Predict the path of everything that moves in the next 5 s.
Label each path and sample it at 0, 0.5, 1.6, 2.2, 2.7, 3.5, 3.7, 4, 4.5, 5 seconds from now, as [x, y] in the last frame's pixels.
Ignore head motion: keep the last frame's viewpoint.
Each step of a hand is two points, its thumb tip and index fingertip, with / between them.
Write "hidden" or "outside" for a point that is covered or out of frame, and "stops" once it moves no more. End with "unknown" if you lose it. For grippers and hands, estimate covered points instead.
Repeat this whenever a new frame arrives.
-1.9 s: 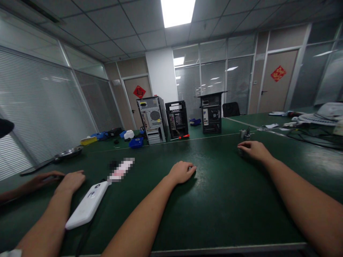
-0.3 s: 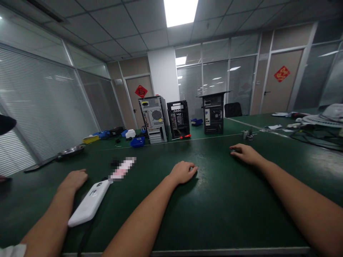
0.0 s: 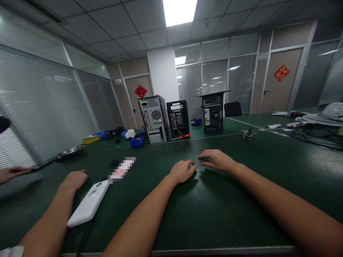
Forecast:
small metal nut: [200, 163] [197, 166] [197, 167] [197, 167] [215, 162] [245, 154] stops
small metal nut: hidden hidden hidden hidden hidden hidden [247, 136] [246, 149] [242, 151] [242, 151]
right hand: [203, 164]/[198, 159] [199, 169]/[193, 164] [198, 172]/[193, 160] [197, 170]/[194, 165] [209, 153]/[207, 153] [244, 138]/[243, 137] [247, 137]/[249, 137] [246, 148]/[246, 147] [243, 148]/[242, 148] [241, 148]/[242, 148]

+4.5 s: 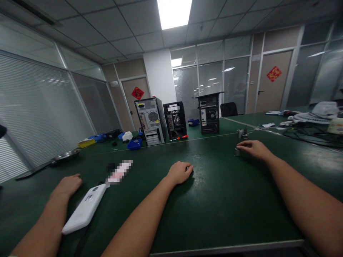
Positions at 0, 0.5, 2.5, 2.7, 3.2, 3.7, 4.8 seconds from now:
small metal nut: [238, 153] [238, 153] [238, 153] [238, 153] [235, 150] [205, 157] [198, 156]
left hand: [194, 167]/[191, 172] [193, 167]/[190, 173] [178, 166]/[175, 170] [180, 166]/[176, 170] [179, 166]/[176, 170] [183, 162]/[180, 168] [190, 167]/[190, 167]

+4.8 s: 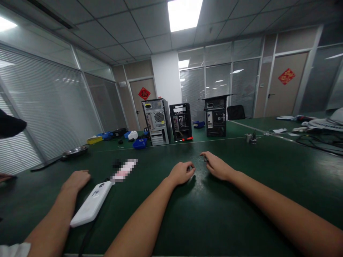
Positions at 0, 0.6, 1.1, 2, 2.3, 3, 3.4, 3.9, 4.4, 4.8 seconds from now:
small metal nut: [205, 159] [199, 171] [217, 165] [244, 157] stops
right hand: [205, 164]/[199, 156] [200, 170]/[198, 169] [236, 151]/[235, 153] [248, 149]/[247, 146] [242, 151]/[242, 150] [244, 151]/[245, 150] [244, 151]/[245, 149] [243, 152]/[243, 150] stops

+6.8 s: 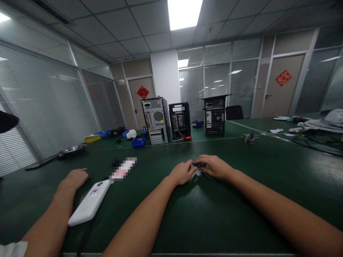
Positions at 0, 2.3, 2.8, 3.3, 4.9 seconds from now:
left hand: [197, 169]/[195, 166] [84, 166]/[78, 172] [85, 161]/[79, 172] [146, 160]/[143, 159] [165, 163]/[167, 163]
right hand: [201, 169]/[194, 165] [244, 150]/[245, 152] [245, 150]/[245, 152] [245, 150]/[245, 153] [244, 158]/[243, 156]

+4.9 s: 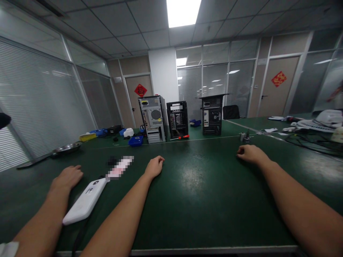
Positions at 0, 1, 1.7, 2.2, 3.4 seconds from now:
left hand: [162, 161]/[165, 161] [164, 162]/[165, 162] [167, 164]/[166, 163] [164, 163]/[164, 162] [180, 163]/[178, 168]
right hand: [239, 156]/[239, 154] [241, 148]/[242, 148] [240, 148]/[241, 148] [240, 149]/[241, 149] [204, 161]/[200, 157]

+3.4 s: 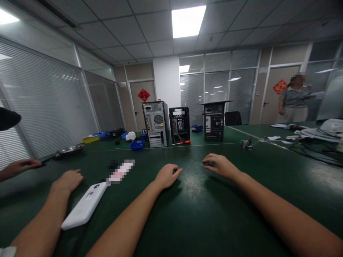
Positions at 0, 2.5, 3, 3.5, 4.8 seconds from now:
right hand: [206, 168]/[202, 163] [248, 155]/[245, 157] [248, 155]/[246, 156] [252, 148]/[252, 150] [249, 156]/[250, 156]

